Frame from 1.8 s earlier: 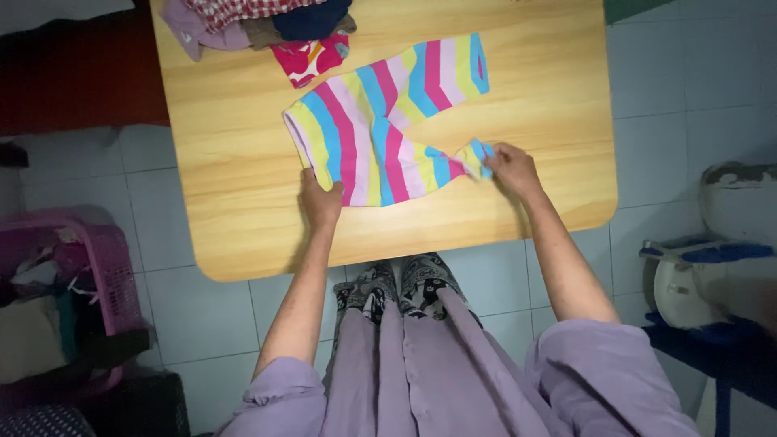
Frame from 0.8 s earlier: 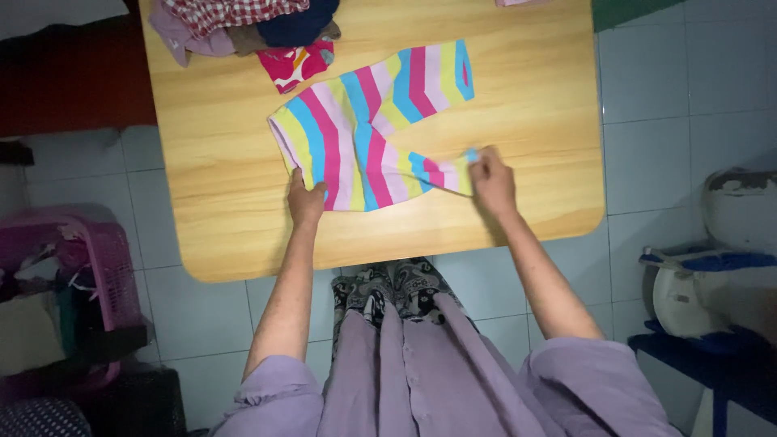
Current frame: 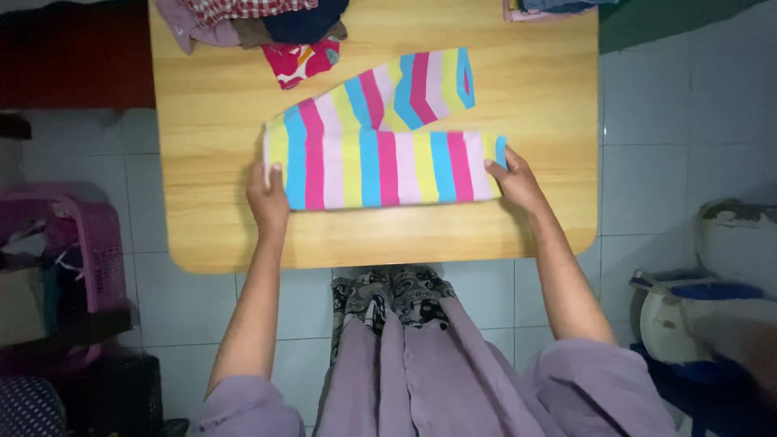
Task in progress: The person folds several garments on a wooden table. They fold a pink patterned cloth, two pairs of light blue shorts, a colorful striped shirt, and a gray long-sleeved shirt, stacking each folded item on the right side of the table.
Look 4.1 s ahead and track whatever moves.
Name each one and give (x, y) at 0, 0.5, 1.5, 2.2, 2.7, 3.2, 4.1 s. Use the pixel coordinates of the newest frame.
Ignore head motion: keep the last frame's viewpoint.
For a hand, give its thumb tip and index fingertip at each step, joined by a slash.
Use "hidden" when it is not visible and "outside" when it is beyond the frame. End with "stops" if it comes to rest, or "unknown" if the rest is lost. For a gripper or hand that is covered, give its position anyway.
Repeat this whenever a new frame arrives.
colorful striped pants: (367, 136) (364, 141) (381, 165) (383, 157) (382, 147) (379, 142) (382, 132)
left hand: (277, 166)/(277, 165) (291, 185)/(285, 176) (296, 140)/(296, 137) (307, 138)/(291, 118) (311, 148)/(278, 115) (325, 162)/(317, 139) (303, 168)/(300, 160)
right hand: (483, 162)/(480, 148) (482, 174)/(491, 160) (511, 74)/(517, 77) (483, 84)/(487, 71) (488, 95)/(509, 51) (482, 123)/(478, 93) (485, 135)/(484, 123)

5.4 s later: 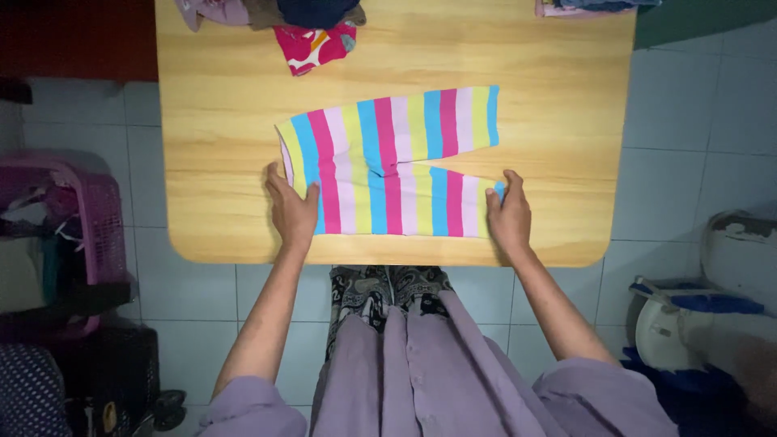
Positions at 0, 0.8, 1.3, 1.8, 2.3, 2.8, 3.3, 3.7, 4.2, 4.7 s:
left hand: (310, 185)/(272, 162) (366, 158)/(374, 152) (371, 198)/(369, 178) (321, 171)/(305, 152) (302, 134)/(294, 131) (303, 125)/(289, 121) (398, 166)/(402, 148) (360, 127)/(355, 111) (381, 142)/(374, 120) (367, 160)/(360, 137)
right hand: (491, 193)/(508, 175) (459, 186)/(459, 182) (379, 199)/(382, 190) (501, 165)/(509, 162) (501, 98)/(510, 98) (508, 77)/(525, 72) (433, 71)/(437, 65) (413, 112)/(416, 109) (418, 120)/(421, 114) (450, 134)/(447, 129)

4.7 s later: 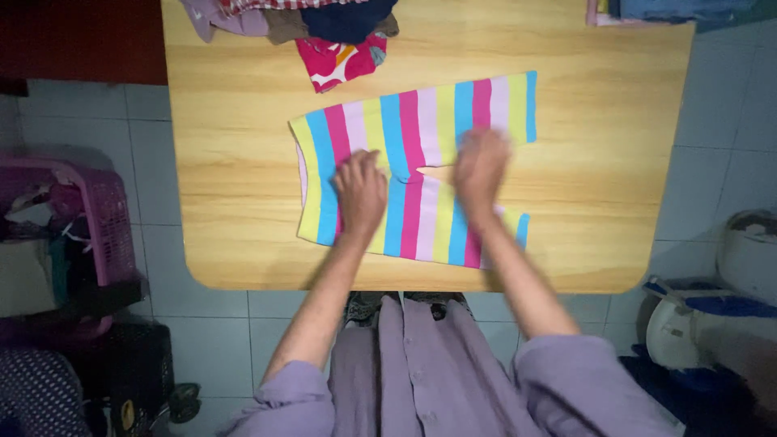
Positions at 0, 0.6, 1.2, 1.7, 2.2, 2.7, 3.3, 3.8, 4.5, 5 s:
colorful striped pants: (407, 174) (402, 170) (402, 166) (408, 173) (389, 148) (419, 193) (417, 191) (409, 157) (395, 167) (396, 167)
left hand: (381, 172)/(374, 150) (340, 217)/(330, 192) (313, 225)/(317, 218) (286, 165)/(283, 164) (316, 214)/(301, 202) (329, 200)/(319, 186) (335, 162)/(328, 165) (329, 172)/(298, 150) (315, 201)/(298, 182) (386, 208)/(391, 185)
right hand: (468, 148)/(465, 143) (496, 230)/(506, 214) (509, 231)/(509, 221) (542, 125)/(542, 122) (475, 168)/(469, 155) (519, 190)/(521, 188) (514, 171)/(531, 168) (512, 178)/(527, 191) (517, 207)/(530, 196) (460, 209)/(459, 200)

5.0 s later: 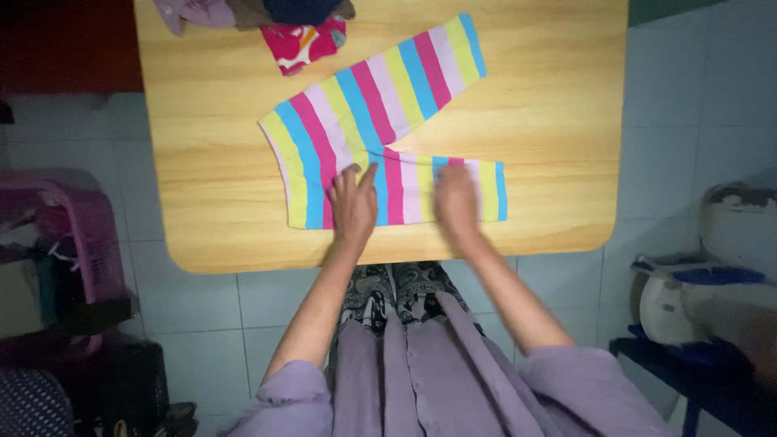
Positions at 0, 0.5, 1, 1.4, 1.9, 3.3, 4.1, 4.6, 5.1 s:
colorful striped pants: (376, 143) (390, 134) (387, 142) (396, 147) (391, 153) (398, 150) (400, 178) (395, 179) (391, 170)
left hand: (369, 185)/(373, 162) (366, 183)/(359, 157) (373, 224)/(366, 198) (365, 153)/(358, 135) (346, 147)/(324, 121) (326, 227)/(328, 214) (324, 157)/(313, 141) (319, 160)/(305, 137) (318, 121)/(317, 118)
right hand: (442, 182)/(441, 173) (494, 178)/(496, 174) (471, 169)/(472, 162) (420, 122)/(422, 116) (495, 63)/(494, 59) (511, 181)/(514, 183) (467, 106)/(453, 83) (428, 219)/(421, 220) (502, 149)/(504, 142)

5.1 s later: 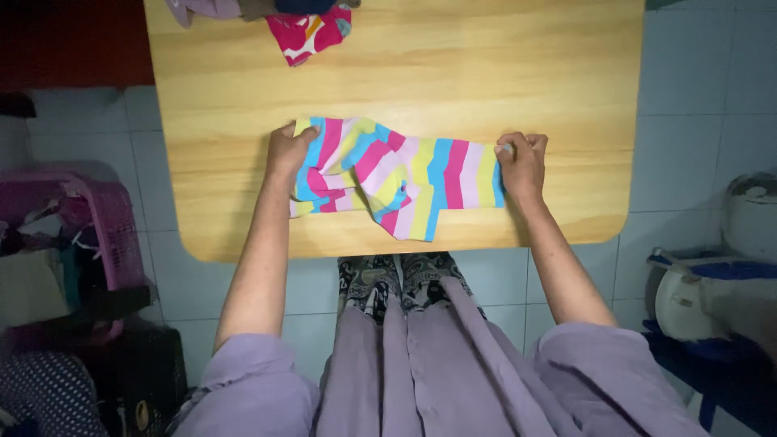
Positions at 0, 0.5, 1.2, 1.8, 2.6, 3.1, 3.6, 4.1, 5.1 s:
colorful striped pants: (388, 172) (388, 170) (388, 175) (401, 180) (404, 189) (406, 178) (392, 170) (399, 169) (400, 177)
left hand: (315, 125)/(315, 122) (310, 145)/(308, 134) (294, 178)/(291, 168) (312, 172)/(296, 143) (374, 147)/(362, 137) (375, 137)/(380, 119) (325, 137)/(321, 116) (304, 176)/(310, 172) (314, 173)/(314, 151)
right hand: (501, 150)/(503, 143) (505, 139)/(510, 132) (510, 160)/(511, 161) (513, 168)/(524, 147) (442, 151)/(441, 138) (515, 148)/(531, 130) (416, 181)/(421, 161) (491, 172)/(494, 150) (489, 166)/(496, 154)

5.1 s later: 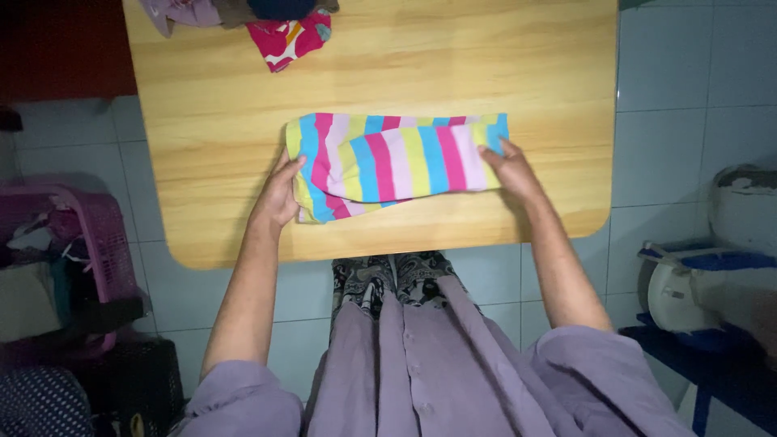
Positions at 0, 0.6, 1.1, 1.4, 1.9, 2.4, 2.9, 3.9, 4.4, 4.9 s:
colorful striped pants: (391, 160) (400, 158) (395, 154) (396, 155) (387, 163) (388, 169) (386, 168) (389, 130) (399, 144) (398, 150)
left hand: (304, 157)/(304, 137) (323, 173)/(316, 166) (310, 172)/(295, 155) (304, 178)/(296, 162) (330, 169)/(330, 148) (332, 160)/(325, 133) (382, 158)/(378, 144) (299, 103)/(298, 92) (316, 192)/(330, 182) (369, 155)/(367, 138)
right hand: (479, 147)/(486, 136) (515, 129)/(518, 115) (509, 136)/(520, 124) (519, 132)/(529, 125) (476, 145)/(478, 128) (487, 143)/(489, 138) (397, 180)/(399, 174) (504, 113)/(502, 102) (497, 163)/(492, 151) (414, 148)/(415, 142)

